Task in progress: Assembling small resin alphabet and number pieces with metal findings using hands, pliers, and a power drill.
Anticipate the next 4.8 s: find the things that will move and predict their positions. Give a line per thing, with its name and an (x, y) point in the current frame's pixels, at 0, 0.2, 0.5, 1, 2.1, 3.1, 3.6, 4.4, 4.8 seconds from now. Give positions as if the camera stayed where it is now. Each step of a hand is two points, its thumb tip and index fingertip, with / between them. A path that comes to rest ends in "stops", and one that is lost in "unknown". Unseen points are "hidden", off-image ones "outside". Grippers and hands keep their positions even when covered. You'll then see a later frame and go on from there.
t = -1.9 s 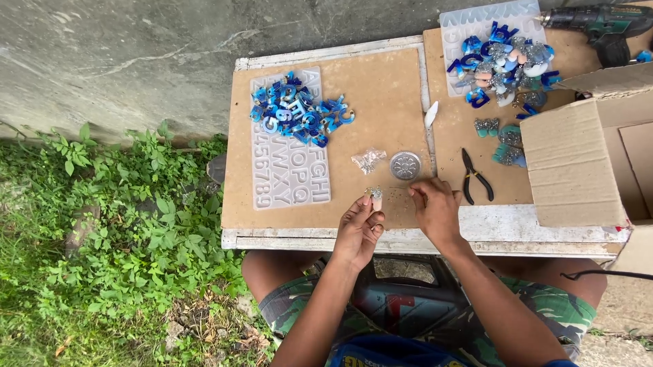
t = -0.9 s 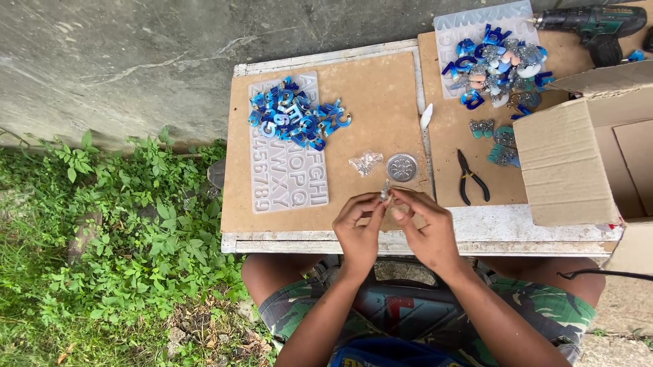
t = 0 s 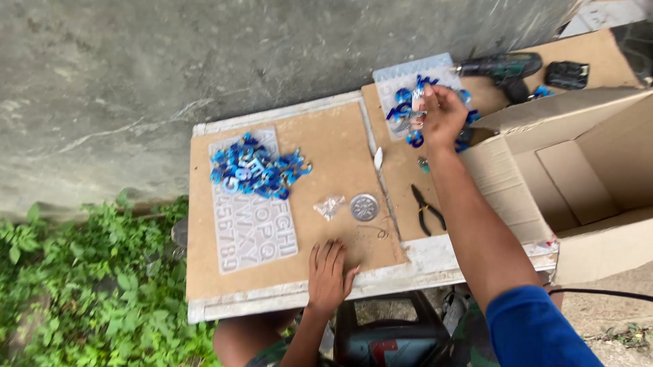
pink and silver glitter resin piece: (418, 99) (441, 89) (443, 96) hidden (445, 95) stops
blue resin letter O: hidden hidden hidden hidden hidden (265, 174) (297, 182) (315, 207) (318, 201)
left hand: (357, 266)/(345, 249) (358, 268)/(347, 249) (363, 270)/(351, 250) (366, 266)/(353, 246) (346, 252)/(338, 240) (279, 170)/(266, 160) (308, 183)/(298, 181) (308, 193)/(316, 198) (337, 204)/(327, 191)
right hand: (427, 86)/(429, 89) (462, 71)/(463, 73) (451, 89)/(454, 85) (460, 84)/(467, 71) (393, 252)/(401, 238) stops

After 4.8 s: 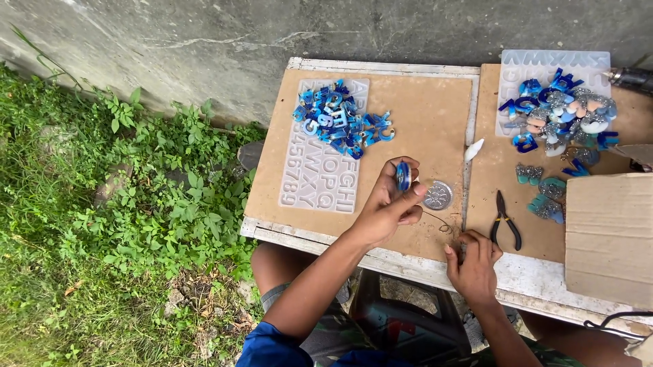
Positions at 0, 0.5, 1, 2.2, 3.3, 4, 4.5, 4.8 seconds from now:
blue resin letter O: (404, 176) (418, 190) (425, 203) (430, 203) hidden (383, 212) stops
left hand: (424, 187)/(417, 170) (420, 187)/(416, 174) (433, 207)/(425, 197) (435, 211)/(424, 192) (385, 199)/(393, 204) (392, 200)/(390, 211) stops
right hand: (446, 250)/(461, 242) (444, 247)/(459, 240) (444, 247)/(458, 241) (444, 247)/(459, 241) (413, 182)/(408, 187) (401, 186)/(402, 185) (404, 182)/(404, 179) (403, 188)/(397, 183)

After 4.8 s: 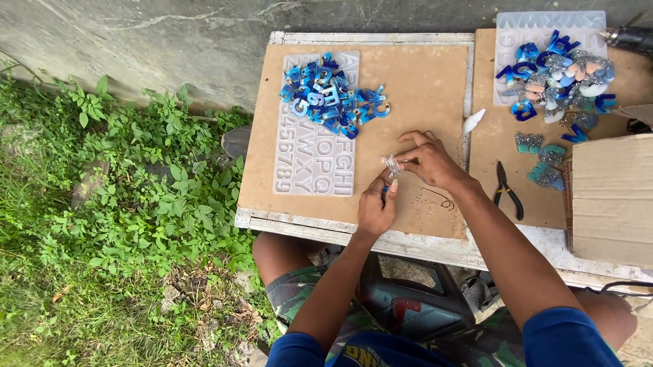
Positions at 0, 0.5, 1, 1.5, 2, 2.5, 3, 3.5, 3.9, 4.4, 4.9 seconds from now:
blue resin letter O: (385, 192) (384, 193) (385, 192) (385, 191) (380, 191) (378, 193) (375, 193) (369, 192) (370, 192) (371, 193) (375, 190)
left hand: (394, 182)/(391, 190) (394, 184)/(390, 193) (394, 183)/(391, 193) (394, 183)/(392, 191) (399, 185)/(388, 183) (385, 183)/(389, 187) (378, 183)/(384, 183) (373, 179)/(380, 181) (374, 180)/(379, 182) (375, 182)/(380, 183) (390, 186)/(380, 173)
right hand: (401, 166)/(394, 162) (399, 170)/(396, 170) (403, 165)/(402, 162) (408, 151)/(409, 150) (407, 168)/(405, 168) (391, 180)/(395, 179) (386, 178)/(391, 180) (379, 178)/(385, 180) (382, 179)/(384, 180) (384, 181)/(384, 181) (402, 174)/(401, 177)

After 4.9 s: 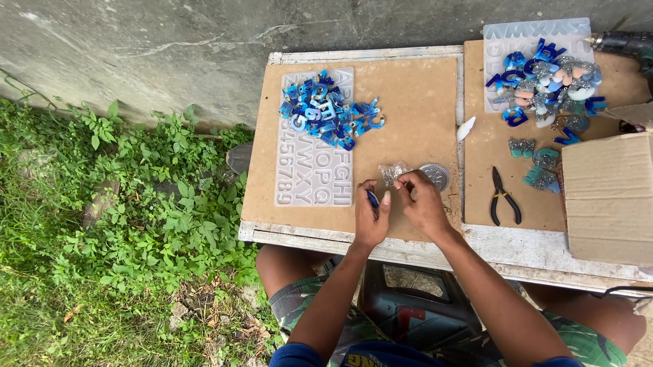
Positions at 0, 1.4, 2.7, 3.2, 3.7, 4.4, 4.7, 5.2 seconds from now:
blue resin letter O: (372, 199) (387, 201) (387, 200) (387, 201) (387, 201) (383, 202) (385, 199) (403, 188)
left hand: (387, 194)/(377, 182) (382, 194)/(383, 193) (382, 194)/(383, 191) (383, 194)/(384, 191) (383, 195)/(385, 192) (373, 189)/(384, 195) (377, 185)/(392, 195) (389, 171)/(408, 181)
right hand: (398, 182)/(397, 185) (452, 193)/(455, 193) (445, 185)/(448, 185) (428, 182)/(431, 184) (430, 183)/(434, 186) (431, 183)/(436, 185) (433, 180)/(437, 181) (422, 188)/(419, 193)

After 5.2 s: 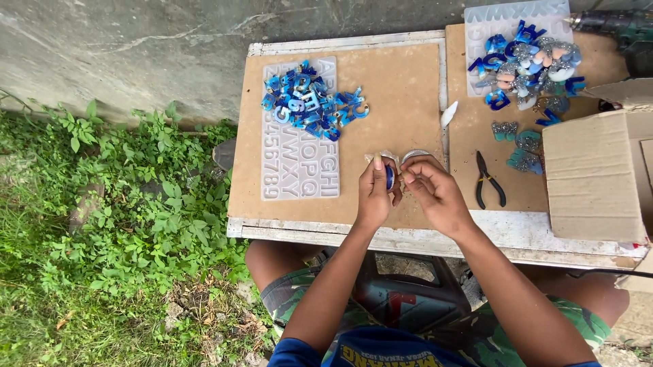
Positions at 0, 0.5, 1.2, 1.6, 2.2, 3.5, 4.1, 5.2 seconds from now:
blue resin letter O: (389, 177) (396, 177) (398, 176) (400, 176) (405, 185) (397, 165) hidden (393, 174)
black and yellow pliers: (485, 177) (485, 177) (485, 177) (485, 177) (485, 177) (488, 177) (442, 188) (422, 195)
left hand: (375, 161)/(394, 170) (380, 159)/(400, 168) (384, 158)/(402, 171) (387, 164)/(396, 171) (414, 190)/(404, 176) (406, 168)/(407, 157) (400, 165)/(404, 168) (406, 177)/(406, 169)
right hand: (408, 177)/(405, 182) (410, 175)/(406, 182) (410, 172)/(407, 181) (411, 172)/(411, 179) (405, 185)/(406, 187) (479, 179)/(497, 183) (430, 195)/(440, 202) (412, 201)/(424, 206)

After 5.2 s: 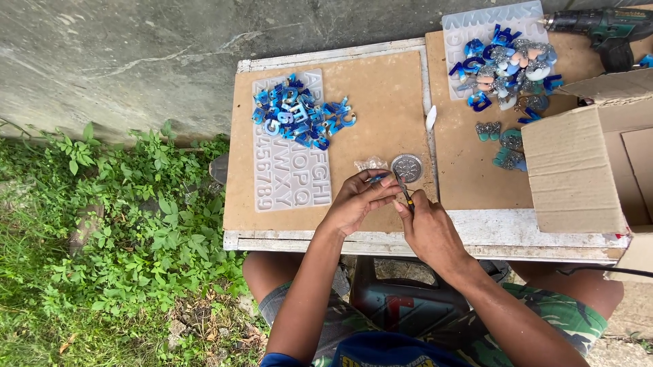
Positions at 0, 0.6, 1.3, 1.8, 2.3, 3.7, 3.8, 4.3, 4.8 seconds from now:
blue resin letter O: (379, 179) (384, 179) (389, 179) (387, 168) stops
black and yellow pliers: (408, 198) (411, 196) (409, 191) (410, 186) stops
left hand: (390, 181)/(392, 173) (382, 186)/(402, 174) (383, 176)/(386, 176) (380, 167)/(377, 158) (384, 175)/(390, 160) (388, 178)/(394, 156) (396, 182)/(393, 150) (383, 176)/(372, 153) (367, 152)/(376, 157)
right hand: (398, 204)/(411, 209) (411, 198)/(413, 214) (406, 200)/(412, 211) (409, 194)/(413, 208) stops

